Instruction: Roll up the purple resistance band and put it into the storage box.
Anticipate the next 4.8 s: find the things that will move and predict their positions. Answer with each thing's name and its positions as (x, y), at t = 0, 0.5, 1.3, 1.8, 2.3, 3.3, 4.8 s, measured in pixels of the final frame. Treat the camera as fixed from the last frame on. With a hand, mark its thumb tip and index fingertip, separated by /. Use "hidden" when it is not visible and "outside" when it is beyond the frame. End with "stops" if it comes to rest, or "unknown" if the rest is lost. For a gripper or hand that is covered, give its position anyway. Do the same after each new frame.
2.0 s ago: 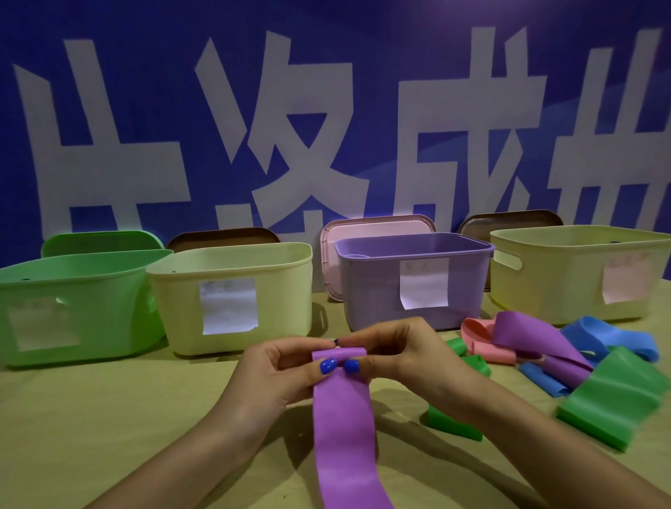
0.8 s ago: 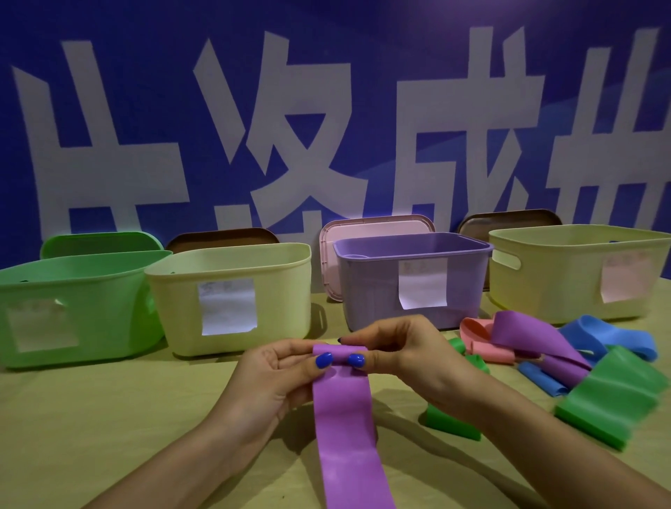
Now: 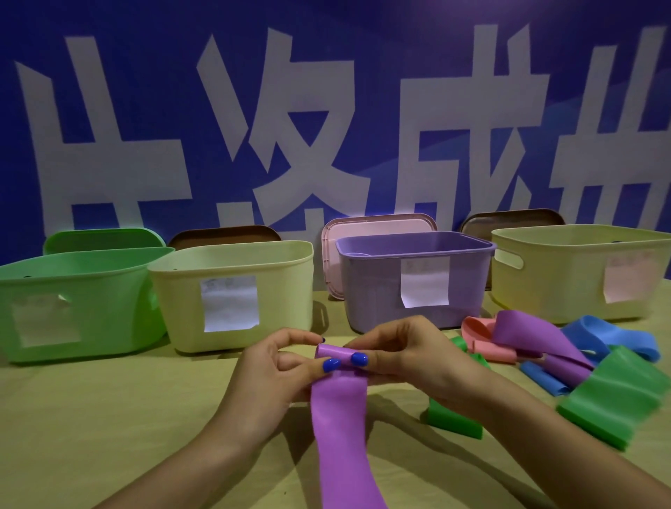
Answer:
purple resistance band: (341, 422) (353, 425) (349, 422) (356, 423) (354, 423) (348, 408) (338, 373)
left hand: (338, 364)/(328, 342) (342, 370)/(337, 340) (336, 376)/(341, 353) (340, 379)/(339, 349) (337, 381)/(333, 343) (309, 340)/(329, 350) (351, 373)/(370, 392)
right hand: (350, 358)/(338, 356) (349, 366)/(345, 352) (351, 370)/(338, 341) (350, 356)/(338, 338) (348, 350)/(337, 343) (354, 350)/(341, 341) (358, 331)/(358, 343)

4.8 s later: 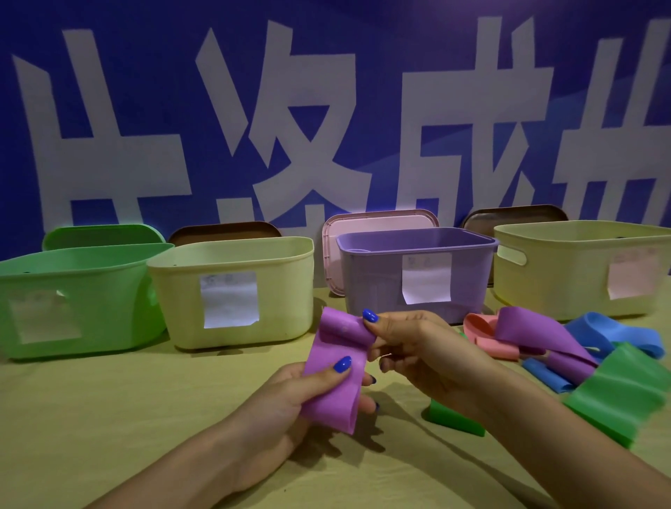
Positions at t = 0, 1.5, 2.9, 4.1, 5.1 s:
purple resistance band: (339, 369) (338, 394) (343, 368) (353, 359) (352, 341)
left hand: (351, 370)/(371, 388) (351, 368)/(351, 400) (356, 423)/(369, 384) (352, 373)/(367, 344) (347, 350)/(330, 345)
right hand: (359, 327)/(358, 340) (347, 354)/(319, 350) (312, 386)/(341, 353) (340, 358)/(332, 347) (342, 341)/(343, 295)

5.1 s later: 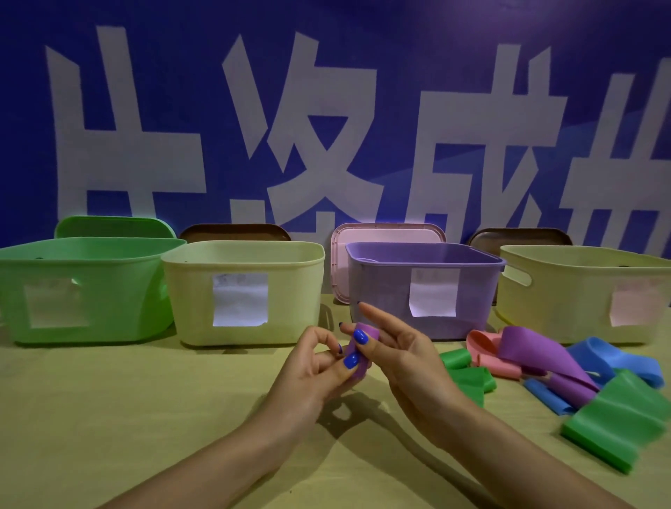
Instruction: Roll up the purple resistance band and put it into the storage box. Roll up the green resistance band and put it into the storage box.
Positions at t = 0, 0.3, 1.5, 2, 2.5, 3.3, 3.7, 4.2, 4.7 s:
green resistance band: (469, 380) (469, 380) (458, 400) (441, 389) (428, 380) (374, 388) (383, 405) (388, 433) (401, 439)
left hand: (357, 358)/(340, 352) (349, 366)/(342, 329) (336, 368)/(339, 353) (363, 369)/(355, 331) (363, 363)/(354, 344) (294, 335)/(290, 319) (269, 326)/(287, 326) (318, 338)/(334, 344) (365, 356)/(374, 366)
right hand: (353, 349)/(354, 304) (362, 344)/(355, 331) (452, 358)/(440, 351) (402, 317)/(388, 320) (384, 309)/(361, 324) (385, 397)/(376, 373) (433, 427)/(401, 421) (390, 344)/(379, 332) (372, 351)/(359, 355)

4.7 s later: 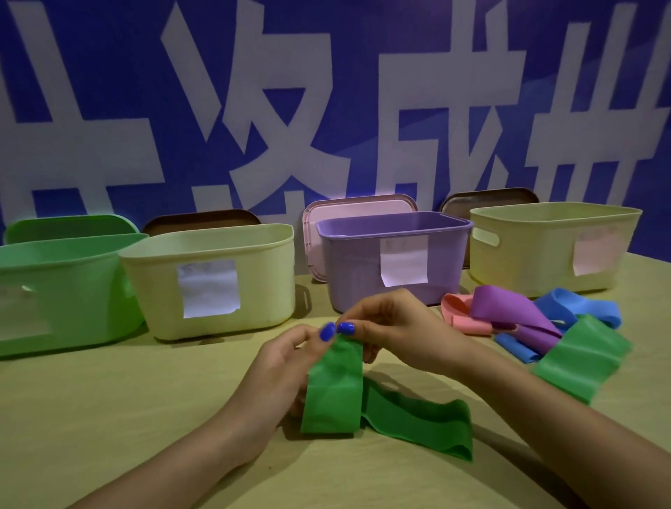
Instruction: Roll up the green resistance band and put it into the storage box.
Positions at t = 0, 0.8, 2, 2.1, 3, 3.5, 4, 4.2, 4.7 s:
left hand: (331, 329)/(345, 338) (330, 334)/(346, 335) (322, 331)/(335, 355) (323, 332)/(336, 356) (329, 341)/(344, 342) (328, 352)/(342, 346) (324, 352)/(341, 344) (326, 354)/(341, 344) (321, 354)/(326, 345)
right hand: (341, 324)/(329, 329) (328, 339)/(329, 342) (326, 331)/(320, 342) (329, 334)/(320, 340) (338, 336)/(328, 333) (343, 348)/(342, 346) (339, 337)/(329, 336) (343, 342)/(335, 339) (342, 342)/(329, 337)

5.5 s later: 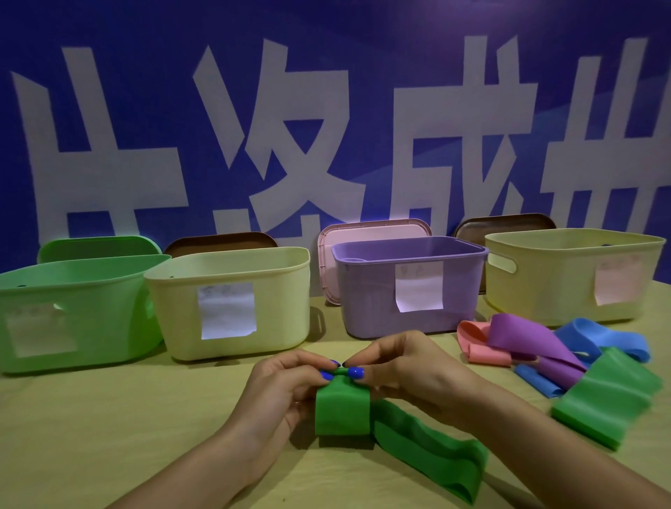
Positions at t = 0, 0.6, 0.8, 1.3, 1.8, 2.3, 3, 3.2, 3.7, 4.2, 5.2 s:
left hand: (325, 384)/(341, 376) (341, 382)/(349, 370) (342, 379)/(336, 348) (340, 377)/(337, 342) (336, 387)/(345, 374) (339, 386)/(340, 358) (341, 389)/(341, 361) (340, 391)/(343, 370) (340, 388)/(343, 362) (336, 385)/(338, 353) (335, 381)/(338, 350)
right hand: (352, 376)/(344, 374) (358, 371)/(349, 367) (363, 380)/(348, 362) (357, 367)/(348, 362) (357, 376)/(345, 370) (358, 374)/(348, 367) (358, 369)/(348, 353) (360, 369)/(348, 354) (359, 370)/(345, 362) (354, 367)/(341, 359) (353, 370)/(341, 356)

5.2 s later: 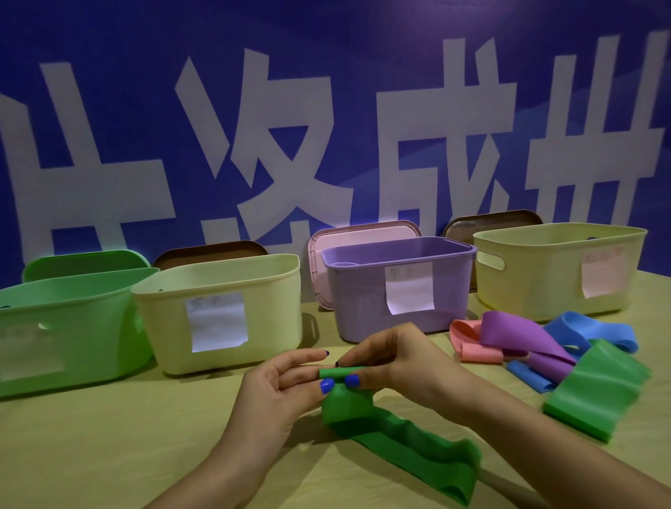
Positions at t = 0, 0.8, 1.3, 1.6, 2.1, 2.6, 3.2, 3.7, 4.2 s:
left hand: (327, 388)/(329, 356) (331, 388)/(333, 360) (342, 394)/(334, 367) (337, 390)/(332, 356) (329, 385)/(330, 360) (327, 380)/(332, 360) (326, 378)/(331, 360) (326, 372)/(337, 366) (331, 387)/(334, 356)
right hand: (345, 376)/(332, 363) (345, 367)/(332, 350) (342, 368)/(326, 353) (346, 362)/(331, 349) (343, 360)/(327, 354) (342, 365)/(327, 351) (344, 363)/(330, 351) (344, 366)/(329, 350) (342, 368)/(326, 347)

